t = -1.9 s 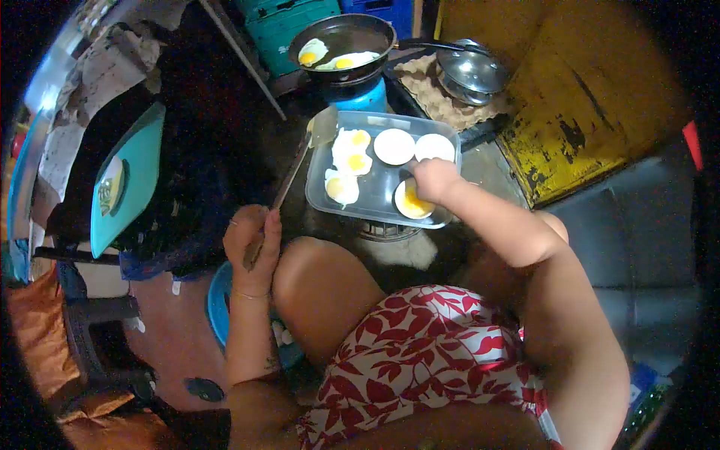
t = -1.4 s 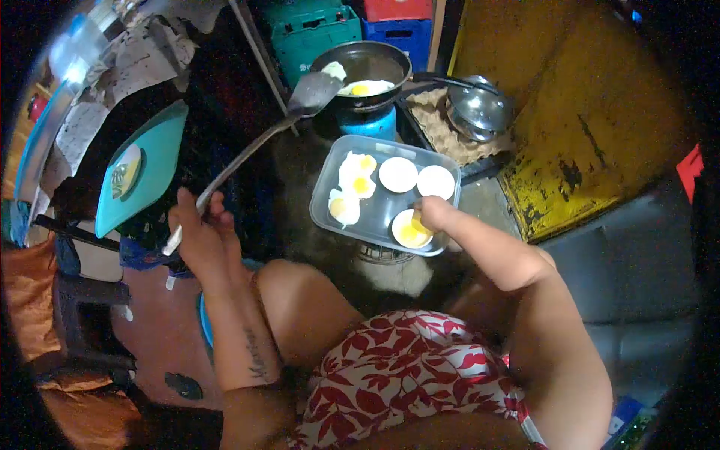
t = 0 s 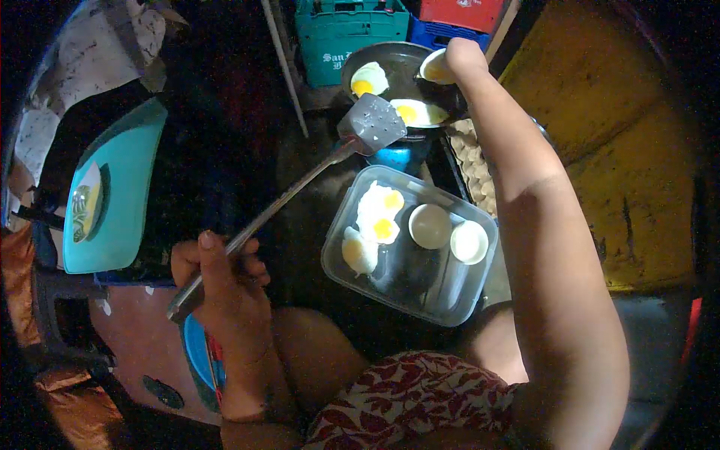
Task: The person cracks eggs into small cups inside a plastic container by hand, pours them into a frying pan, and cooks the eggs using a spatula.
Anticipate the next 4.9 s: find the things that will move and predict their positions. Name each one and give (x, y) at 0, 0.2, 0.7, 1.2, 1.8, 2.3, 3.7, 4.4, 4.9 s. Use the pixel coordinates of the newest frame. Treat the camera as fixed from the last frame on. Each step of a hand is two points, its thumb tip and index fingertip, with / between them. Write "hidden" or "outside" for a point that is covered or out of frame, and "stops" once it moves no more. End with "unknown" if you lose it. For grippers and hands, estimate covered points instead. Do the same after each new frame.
long metal spatula: (292, 191) (288, 184) (296, 187) (290, 234) (291, 326) (288, 355) outside (227, 414) (249, 422)
small white cup: (439, 66) (438, 65) (441, 48) (472, 37) (435, 281) (433, 291) stops
left hand: (201, 232)/(211, 251) (206, 230)/(214, 251) (210, 228)/(218, 249) (194, 239)/(207, 256) (184, 278)/(199, 289) (189, 285)/(204, 303) (125, 429)/(134, 426) (216, 409)/(231, 407) (280, 360)/(266, 352)
right hand: (449, 57)/(452, 51) (449, 52)/(452, 48) (447, 23)/(452, 27) (487, 32)/(497, 33) (459, 275)/(452, 263) (453, 281)/(449, 273) (489, 255)/(488, 242) (473, 280)/(468, 266) (468, 297)/(465, 274)

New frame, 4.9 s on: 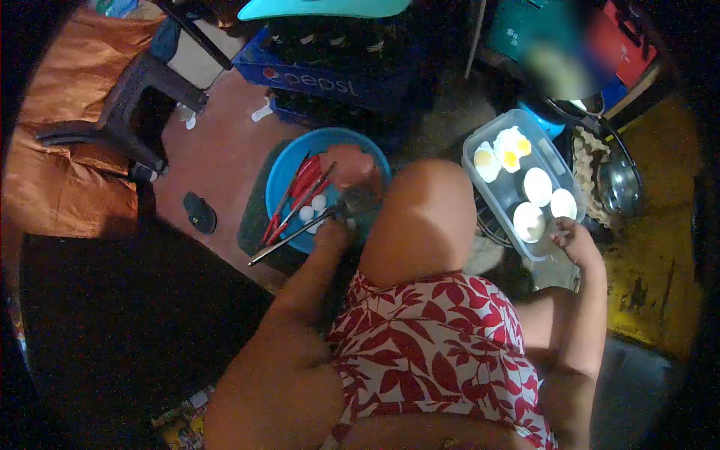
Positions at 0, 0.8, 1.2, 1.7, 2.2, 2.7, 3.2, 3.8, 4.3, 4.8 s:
white egg: hidden hidden hidden hidden hidden (571, 174) (580, 188) (587, 213) (554, 205) (542, 214)
white egg: hidden hidden hidden hidden hidden (555, 181) (592, 220) (579, 222) hidden hidden
left hand: (354, 224)/(343, 213) (356, 223)/(345, 213) (356, 223)/(346, 214) (352, 224)/(342, 217) (347, 216)/(340, 211) (588, 162)/(578, 172) (582, 201)/(587, 179) (581, 223)/(599, 207) (557, 194)/(558, 196) (535, 213)/(546, 202)
right hand: (553, 238)/(556, 222) (556, 244)/(560, 227) (553, 241)/(558, 225) (552, 238)/(556, 222) (572, 222)/(577, 213) (562, 204)/(595, 164) (602, 215)/(594, 209) (594, 212)/(585, 205) (553, 220)/(557, 211) (540, 225)/(547, 217)

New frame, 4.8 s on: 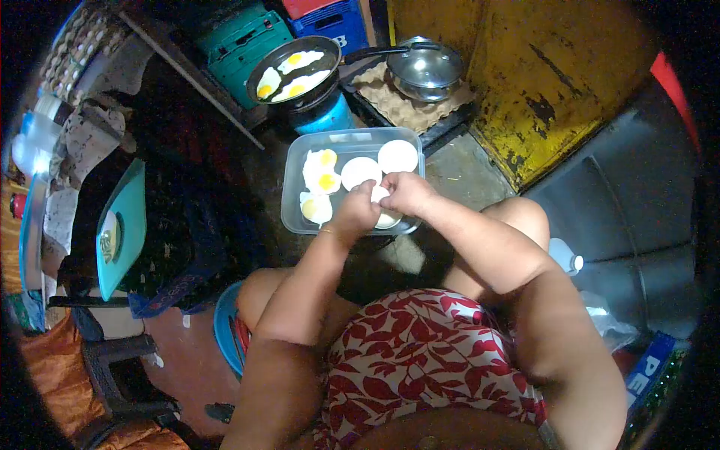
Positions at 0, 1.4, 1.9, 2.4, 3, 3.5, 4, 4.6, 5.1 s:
white egg: (379, 195) (382, 199) (382, 198) (380, 194) (373, 185) (369, 182) (367, 178) (555, 172) hidden
white egg: hidden hidden hidden hidden hidden hidden hidden (544, 218) (536, 191)
left hand: (373, 201)/(373, 181) (380, 201)/(376, 190) (378, 199)/(377, 188) (372, 199)/(374, 182) (366, 196)/(367, 171) (363, 196)/(359, 171) (367, 189)/(359, 161) (343, 153)/(341, 155) (366, 164)/(362, 157)
right hand: (384, 204)/(386, 189) (389, 205)/(385, 192) (393, 196)/(388, 191) (390, 192)/(387, 186) (390, 186)/(380, 175) (391, 188)/(382, 167) (375, 198)/(370, 168) (569, 197)/(534, 172) (586, 359)/(593, 345)

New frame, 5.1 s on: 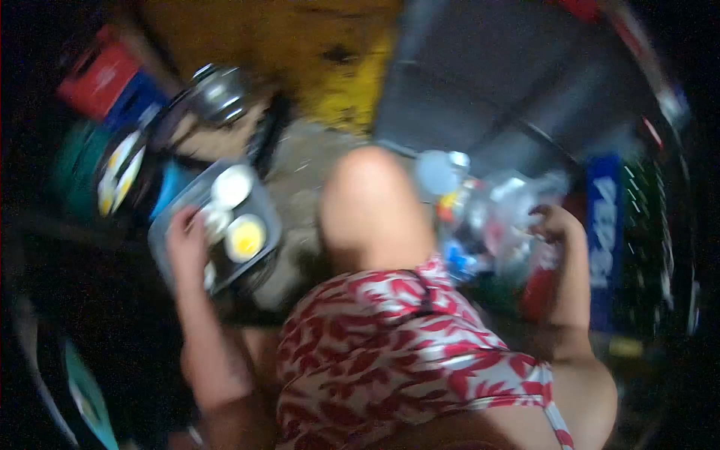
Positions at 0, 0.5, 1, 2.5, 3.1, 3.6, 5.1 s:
white egg: (321, 137) (307, 121) (227, 200) (223, 208) (201, 210) (208, 201) hidden
white egg: hidden hidden hidden (198, 421) (170, 206) (174, 204) (210, 213)
left hand: (199, 215)/(195, 210) (111, 338)/(107, 332) (251, 412)/(252, 413) (195, 428)/(190, 414) (178, 214)/(155, 193) (187, 207)/(165, 192) (215, 220)/(203, 205)
right hand: (532, 233)/(531, 216) (291, 96)/(280, 108) (217, 191)/(211, 195) (212, 194)/(208, 203) (188, 192)/(182, 207) (201, 187)/(197, 201) (215, 223)/(206, 206)

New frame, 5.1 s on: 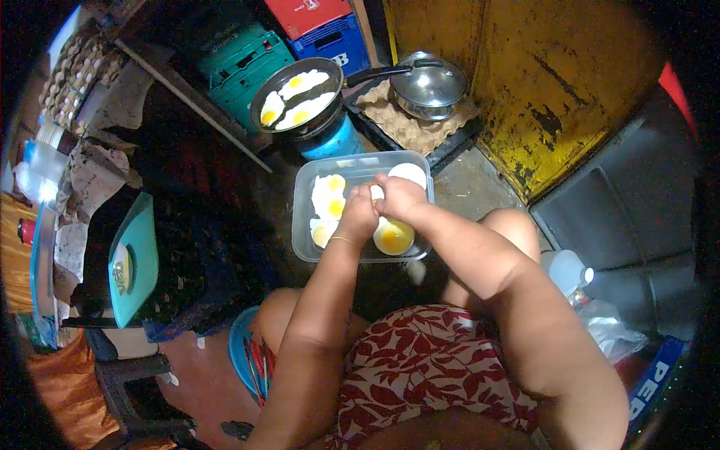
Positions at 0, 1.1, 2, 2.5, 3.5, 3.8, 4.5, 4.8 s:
white egg: hidden hidden (388, 205) (594, 313) (489, 159) (422, 190) (426, 185) (417, 177)
white egg: (376, 193) (368, 183) (365, 176) (596, 282) hidden hidden hidden hidden
white egg: hidden hidden hidden hidden (281, 395) (273, 386) (251, 363) (241, 351)
right hand: (378, 207)/(377, 185) (383, 192)/(377, 178) (370, 187)/(368, 178) (602, 303)/(595, 257) (486, 132)/(467, 139) (416, 169)/(406, 177) (425, 169)/(416, 173) (421, 162)/(405, 173)

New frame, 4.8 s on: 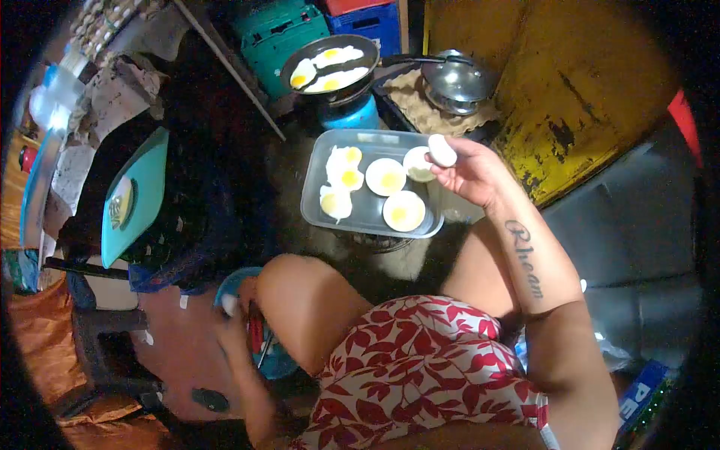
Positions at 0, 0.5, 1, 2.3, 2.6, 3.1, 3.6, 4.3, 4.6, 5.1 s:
white egg: (442, 151) (428, 147) (442, 141) hidden hidden hidden hidden hidden hidden hidden
white egg: (231, 305) (429, 128) (430, 112) (434, 149) (436, 148) (437, 147) (436, 145) (424, 123) (442, 127) (641, 278)
left hand: (238, 305)/(225, 303) (423, 144)/(410, 112) (424, 120)/(423, 114) (425, 161)/(427, 145) (427, 160)/(427, 144) (417, 156)/(424, 145) (416, 155)/(425, 138) (416, 127)/(408, 113) (417, 138)/(421, 121) (400, 128)/(397, 123)
right hand: (448, 136)/(431, 145) (427, 120)/(411, 127) (448, 128)/(435, 133) (429, 163)/(429, 148) (431, 162)/(432, 144) (441, 157)/(434, 147) (438, 156)/(436, 146) (426, 150)/(427, 135) (428, 146)/(423, 118) (638, 297)/(646, 261)

